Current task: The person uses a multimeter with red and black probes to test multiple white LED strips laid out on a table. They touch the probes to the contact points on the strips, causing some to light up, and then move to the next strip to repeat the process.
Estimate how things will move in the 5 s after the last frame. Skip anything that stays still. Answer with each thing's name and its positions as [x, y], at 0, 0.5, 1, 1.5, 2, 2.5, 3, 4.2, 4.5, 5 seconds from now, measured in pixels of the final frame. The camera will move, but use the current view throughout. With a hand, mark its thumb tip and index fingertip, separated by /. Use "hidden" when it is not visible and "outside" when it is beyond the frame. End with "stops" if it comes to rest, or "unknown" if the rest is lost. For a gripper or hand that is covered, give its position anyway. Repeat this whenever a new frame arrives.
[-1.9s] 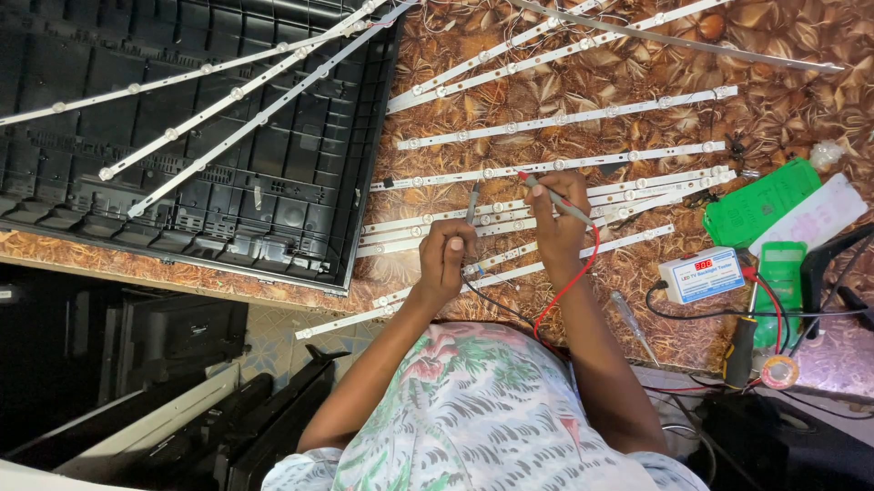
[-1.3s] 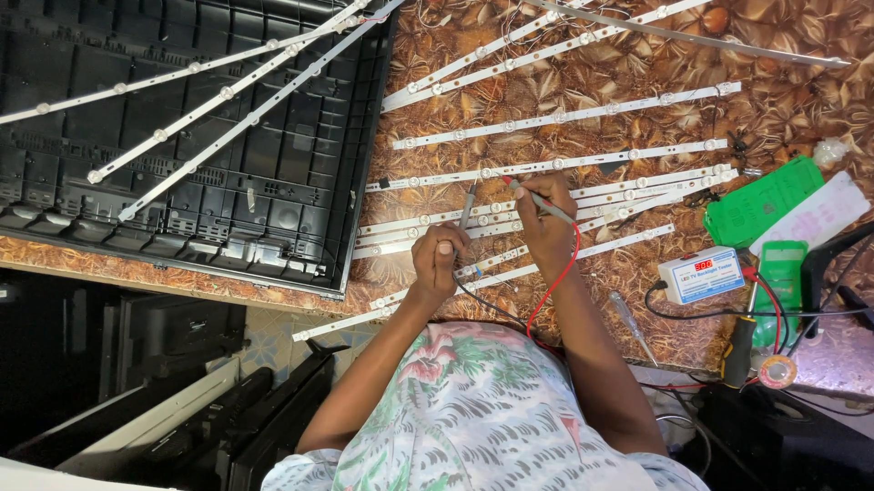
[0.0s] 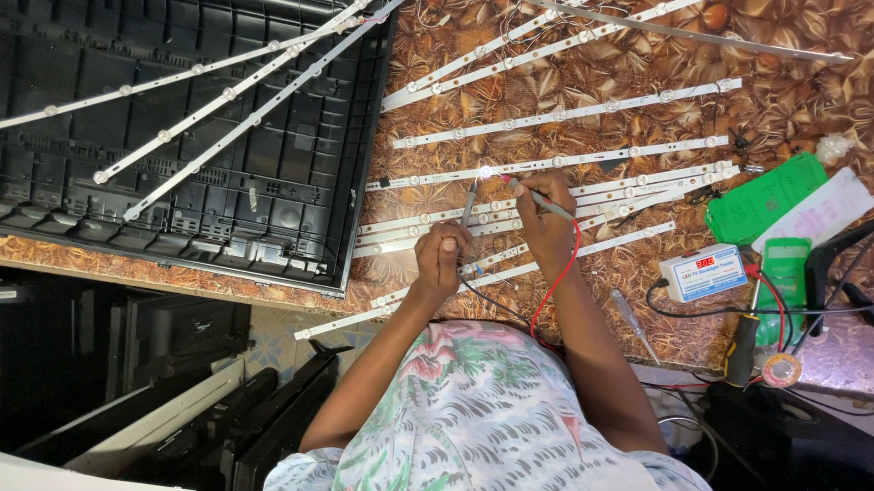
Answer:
red-wired test probe: [542, 200] [543, 200] [543, 199] [541, 200] [541, 205] [539, 203] [528, 220] [517, 219] [543, 212] [543, 208]
left hand: [445, 238]/[463, 247] [448, 236]/[467, 244] [450, 235]/[468, 246] [452, 234]/[468, 245] [453, 235]/[469, 247] [454, 235]/[470, 247] [465, 249]/[480, 256] [489, 239]/[482, 236] [477, 224]/[474, 214] [469, 220]/[470, 222]
right hand: [526, 185]/[526, 186] [527, 188]/[526, 188] [524, 185]/[525, 184] [525, 185]/[525, 185] [525, 187]/[525, 189] [523, 188]/[525, 189] [508, 210]/[501, 191] [501, 226]/[486, 201] [537, 210]/[530, 184] [530, 195]/[527, 194]

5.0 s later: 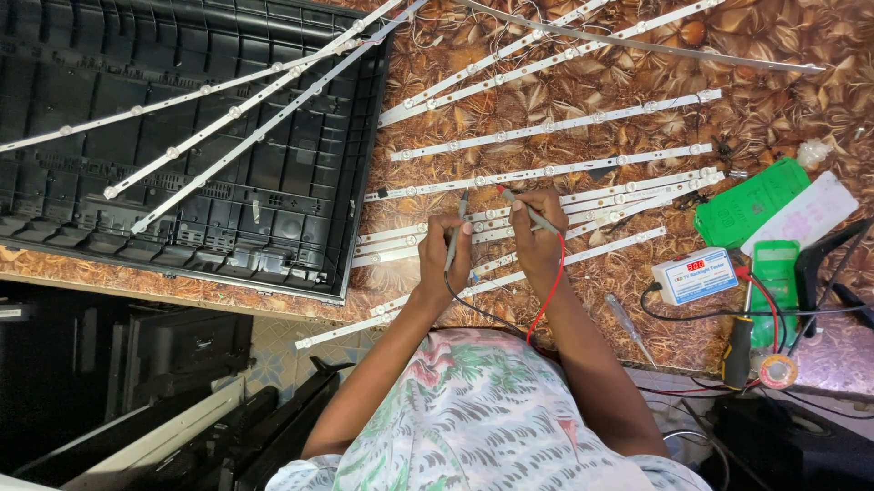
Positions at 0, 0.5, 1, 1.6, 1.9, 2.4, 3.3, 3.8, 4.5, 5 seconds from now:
red-wired test probe: [533, 214] [532, 213] [530, 212] [523, 208] [521, 207] [521, 206] [533, 210] [562, 202] [561, 198] [556, 194]
black-wired test probe: [455, 233] [457, 232] [459, 230] [455, 230] [453, 229] [453, 228] [499, 231] [532, 214] stops
white LED strip: [505, 52] [505, 52] [505, 52] [505, 52] [505, 52] [505, 52] [505, 52] [505, 52] [522, 50] [517, 72]
white LED strip: [542, 64] [542, 64] [542, 64] [542, 64] [542, 64] [542, 64] [542, 64] [542, 64] [556, 68] [551, 86]
left hand: [462, 227]/[463, 229] [464, 224]/[465, 227] [469, 224]/[468, 227] [462, 224]/[464, 223] [464, 224]/[463, 220] [463, 225]/[464, 219] [511, 242]/[515, 229] [485, 200]/[498, 181] [460, 106]/[465, 98] [466, 130]/[473, 129]
right hand: [520, 202]/[518, 201] [520, 201]/[517, 202] [520, 201]/[517, 202] [516, 202]/[513, 198] [511, 202]/[510, 196] [515, 199]/[509, 190] [502, 231]/[499, 205] [534, 203]/[529, 191] [529, 203]/[525, 190] [529, 200]/[522, 185]

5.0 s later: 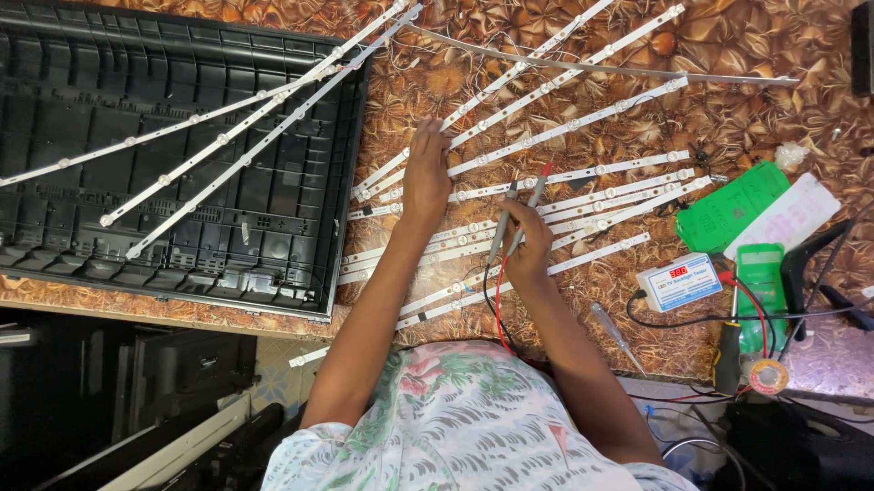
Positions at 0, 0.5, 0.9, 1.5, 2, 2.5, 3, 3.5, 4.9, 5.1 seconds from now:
red-wired test probe: [530, 207] [523, 208] [522, 201] [479, 217] [461, 210] [407, 190] [405, 205] [403, 209] stops
black-wired test probe: [503, 224] [498, 222] [497, 221] [450, 243] [384, 255] [357, 258] stops
white LED strip: [488, 91] [491, 85] [466, 101] stops
white LED strip: [520, 104] [518, 109] [503, 116] stops
left hand: [443, 148]/[450, 146] [446, 151]/[452, 149] [483, 217]/[495, 206] [463, 249]/[457, 236] [394, 250]/[391, 239] [360, 250]/[359, 242] [361, 247]/[359, 240] [354, 244]/[355, 236] [357, 243]/[359, 239] [359, 243]/[361, 241]
right hand: [505, 214]/[496, 200] [496, 211]/[489, 200] [500, 210]/[495, 198] [455, 254]/[451, 221] [457, 231]/[441, 198] [399, 190]/[396, 173] [400, 202]/[395, 200] [396, 205]/[393, 204] [391, 207]/[389, 206] [393, 212]/[392, 209]

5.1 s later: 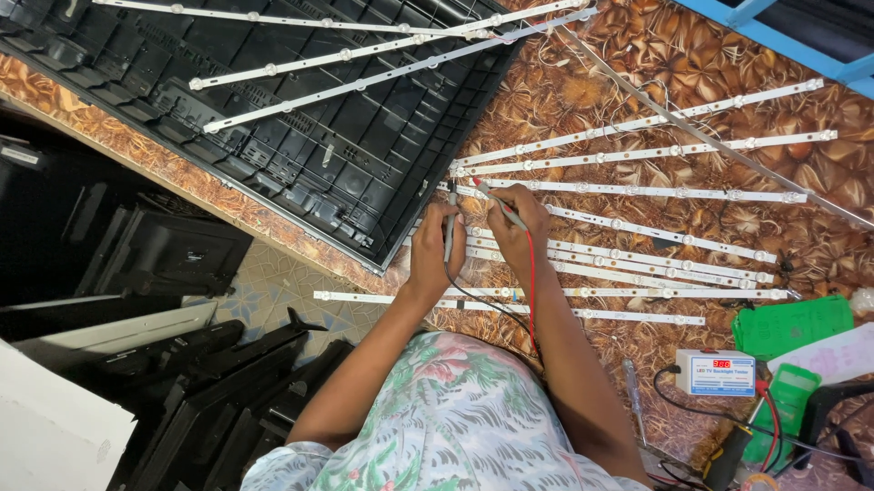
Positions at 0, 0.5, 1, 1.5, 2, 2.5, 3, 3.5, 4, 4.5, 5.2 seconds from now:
red-wired test probe: [503, 206] [503, 207] [514, 208] [584, 181] [591, 197] [585, 195] stops
black-wired test probe: [449, 225] [460, 225] [468, 229] [485, 233] [503, 210] stops
left hand: [459, 217]/[460, 215] [469, 215]/[468, 210] [474, 217]/[474, 214] [496, 225]/[496, 218] [522, 204]/[517, 198] stops
right hand: [495, 199]/[495, 196] [491, 202]/[493, 194] [508, 200]/[506, 192] [574, 178]/[575, 161] [592, 185]/[576, 186] [585, 184]/[570, 189] stops

